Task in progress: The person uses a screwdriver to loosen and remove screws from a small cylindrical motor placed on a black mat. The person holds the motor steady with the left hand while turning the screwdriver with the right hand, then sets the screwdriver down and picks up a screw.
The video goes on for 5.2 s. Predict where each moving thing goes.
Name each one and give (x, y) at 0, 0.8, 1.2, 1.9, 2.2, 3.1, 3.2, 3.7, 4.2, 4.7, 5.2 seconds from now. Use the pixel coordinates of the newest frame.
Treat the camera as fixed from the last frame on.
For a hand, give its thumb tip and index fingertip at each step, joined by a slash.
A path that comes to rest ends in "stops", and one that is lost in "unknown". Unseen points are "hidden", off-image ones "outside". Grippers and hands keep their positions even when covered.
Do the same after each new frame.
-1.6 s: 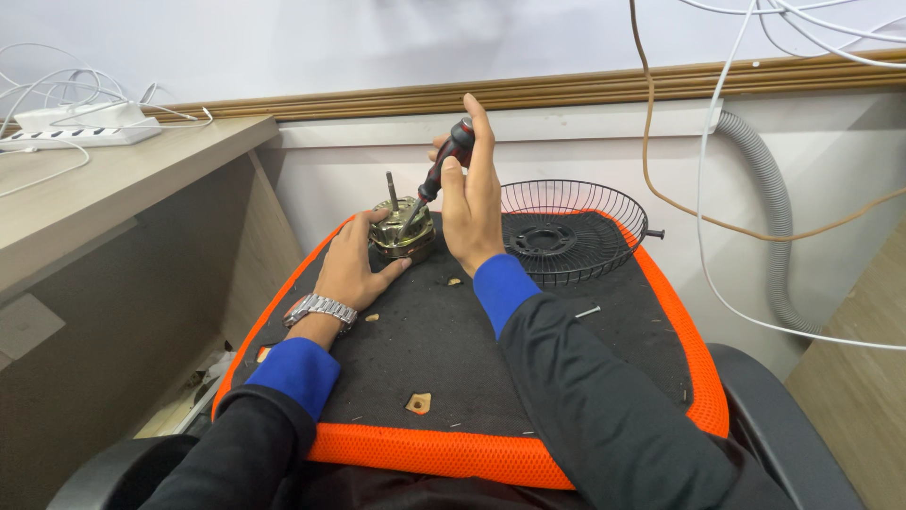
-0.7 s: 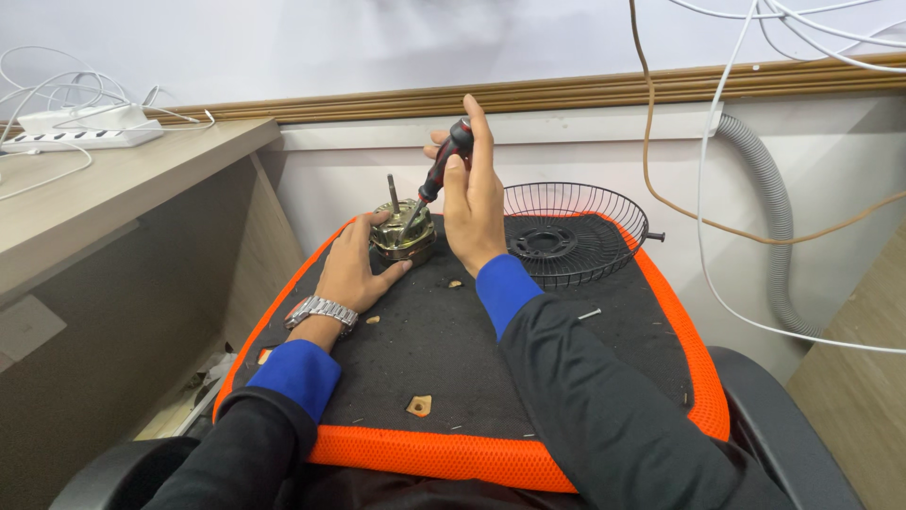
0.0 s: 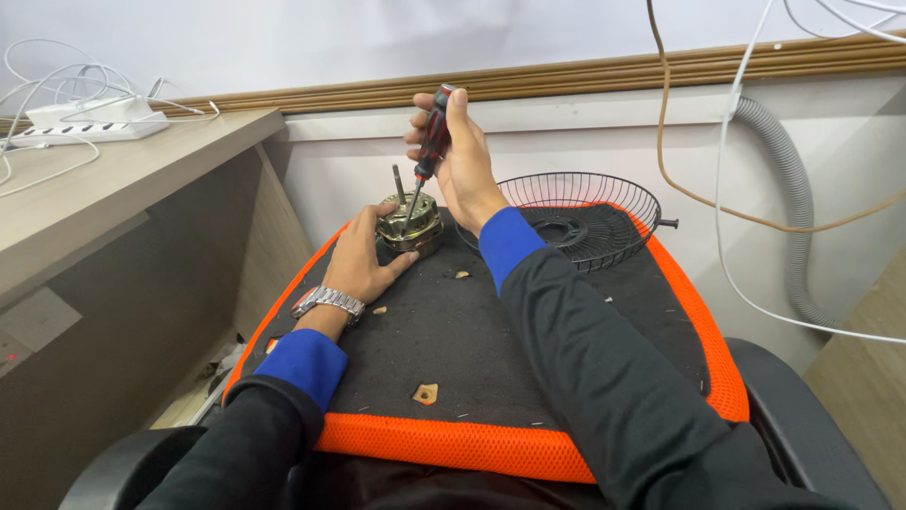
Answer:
black and red screwdriver: (430, 149) (440, 161) stops
right hand: (463, 98)/(422, 106) (487, 112)/(430, 116) (475, 107)/(430, 119) (464, 115)/(435, 129) (490, 109)/(432, 113) (490, 106)/(431, 119) (475, 111)/(426, 129) (470, 113)/(426, 126) (466, 105)/(423, 119) (476, 120)/(440, 121) (480, 115)/(430, 129)

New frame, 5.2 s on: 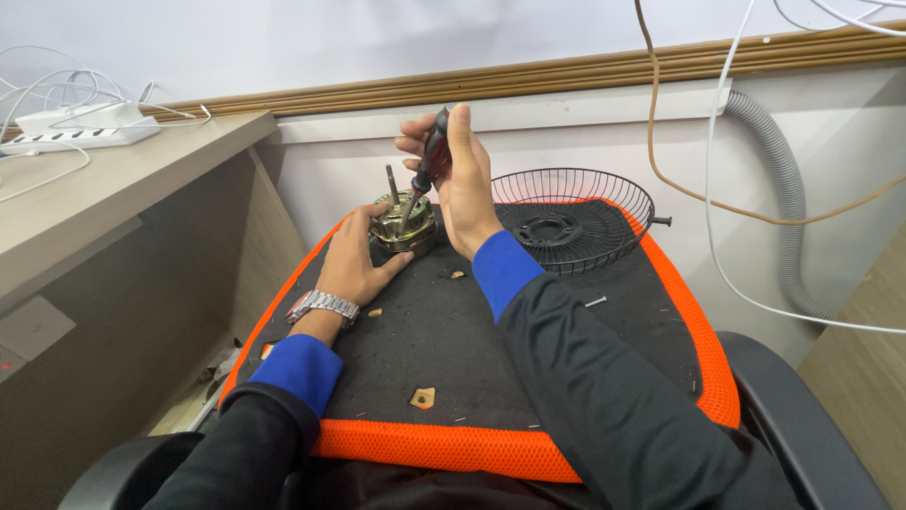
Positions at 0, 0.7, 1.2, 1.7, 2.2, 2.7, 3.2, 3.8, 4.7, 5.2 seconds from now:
right hand: (468, 116)/(419, 130) (440, 113)/(426, 132) (461, 117)/(419, 122) (473, 119)/(430, 120) (480, 120)/(433, 115) (474, 118)/(424, 132) (478, 120)/(429, 132) (457, 120)/(433, 131) (466, 116)/(415, 126) (484, 115)/(429, 118)

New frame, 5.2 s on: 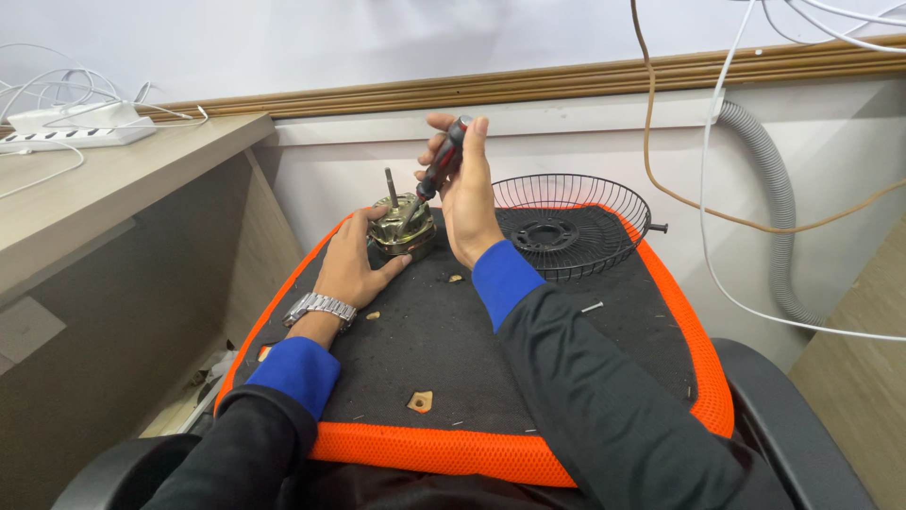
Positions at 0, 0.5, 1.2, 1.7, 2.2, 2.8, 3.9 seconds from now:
black and red screwdriver: (436, 173) (442, 180) (420, 161) stops
right hand: (485, 120)/(429, 121) (469, 126)/(455, 135) (421, 150)/(435, 84) (416, 157)/(442, 97) (434, 138)/(438, 82) (414, 157)/(435, 95) (427, 151)/(447, 88)

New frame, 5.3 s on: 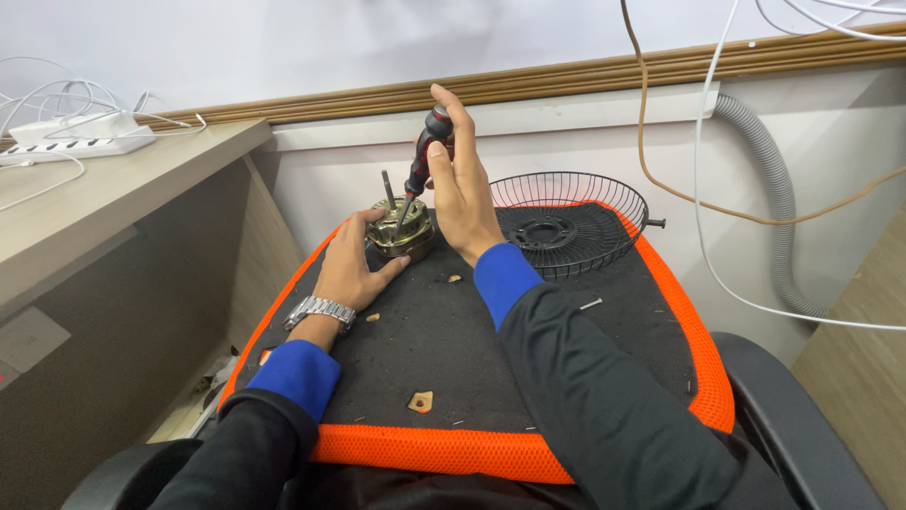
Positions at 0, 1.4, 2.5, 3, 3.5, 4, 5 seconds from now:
black and red screwdriver: (420, 166) (436, 166) (482, 206) (441, 242) (423, 249) (405, 254) (359, 247)
long silver screw: (590, 303) (590, 303) (590, 303) (590, 303) (590, 303) (589, 305) (447, 177)
left hand: (405, 261)/(378, 213) (405, 262)/(378, 214) (424, 251)/(371, 215) (411, 252)/(370, 201) (425, 253)/(420, 240) (409, 241)/(409, 242) (384, 236)/(360, 230)
right hand: (429, 140)/(439, 91) (431, 155)/(460, 100) (506, 146)/(504, 135) (419, 197)/(416, 174) (393, 229)/(405, 200) (607, 311)/(600, 290) (452, 183)/(445, 194)

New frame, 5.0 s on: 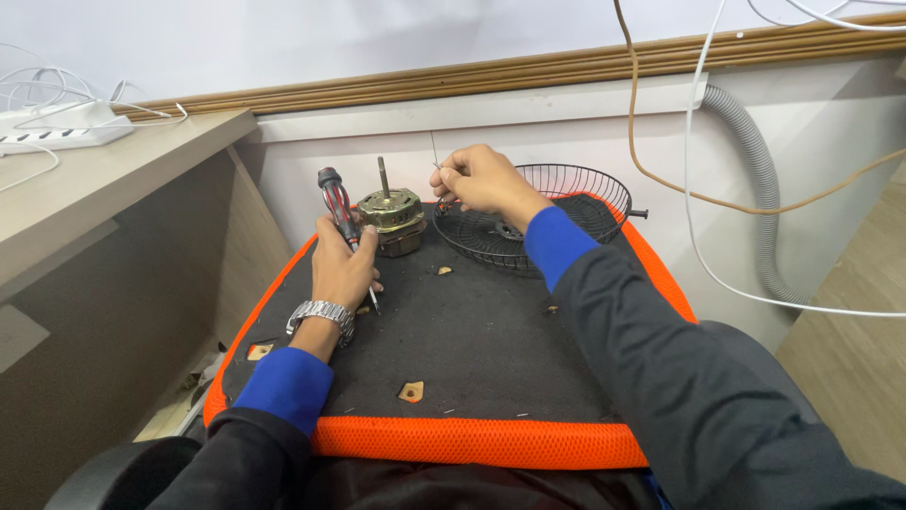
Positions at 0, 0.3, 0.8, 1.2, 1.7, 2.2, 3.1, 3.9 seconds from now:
black and red screwdriver: (350, 237) (350, 233) (333, 233) (335, 237) (344, 265) (352, 294) stops
long silver screw: (437, 167) (423, 188) (413, 179) (460, 153) (445, 172) (426, 189) (429, 185) hidden
left hand: (374, 227)/(350, 222) (375, 231)/(352, 220) (356, 226)/(334, 218) (349, 260)/(322, 218) (379, 271)/(361, 251) (392, 227)/(342, 198) (409, 267)/(373, 189) (415, 251)/(378, 202)
right hand: (443, 173)/(436, 184) (427, 193)/(421, 204) (418, 184)/(410, 197) (467, 158)/(458, 158) (451, 177)/(449, 175) (432, 185)/(432, 185) (433, 169)/(425, 169) (382, 205)/(379, 193)

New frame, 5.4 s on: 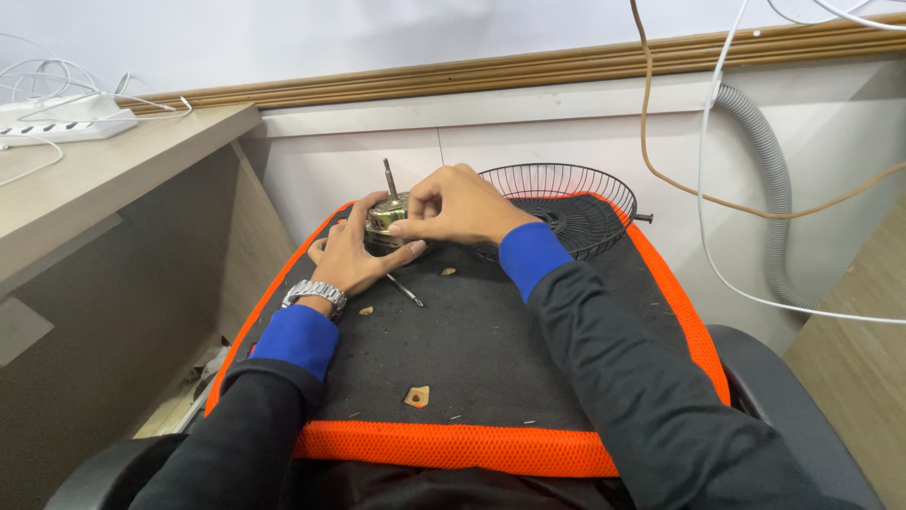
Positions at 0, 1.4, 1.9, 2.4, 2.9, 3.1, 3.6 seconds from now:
black and red screwdriver: (392, 279) (392, 279) (392, 279) (424, 244) (420, 214) (437, 190) (444, 160)
small cylindrical metal motor: (392, 224) (339, 191) (317, 197) (352, 218) (354, 223) (358, 222) (376, 230)
black wire fan grille: (544, 214) (536, 193) (534, 212) (541, 213) stops
left hand: (419, 256)/(382, 197) (358, 206)/(303, 179) (340, 210)/(280, 192) (375, 242)/(325, 205) (378, 251)/(328, 206) (379, 252)/(332, 207) (402, 257)/(354, 204)
right hand: (398, 241)/(427, 234) (507, 203)/(504, 178) (499, 278)/(506, 264) (411, 234)/(435, 223) (415, 218)/(429, 224) (429, 174)/(423, 195) (454, 121)/(424, 131)

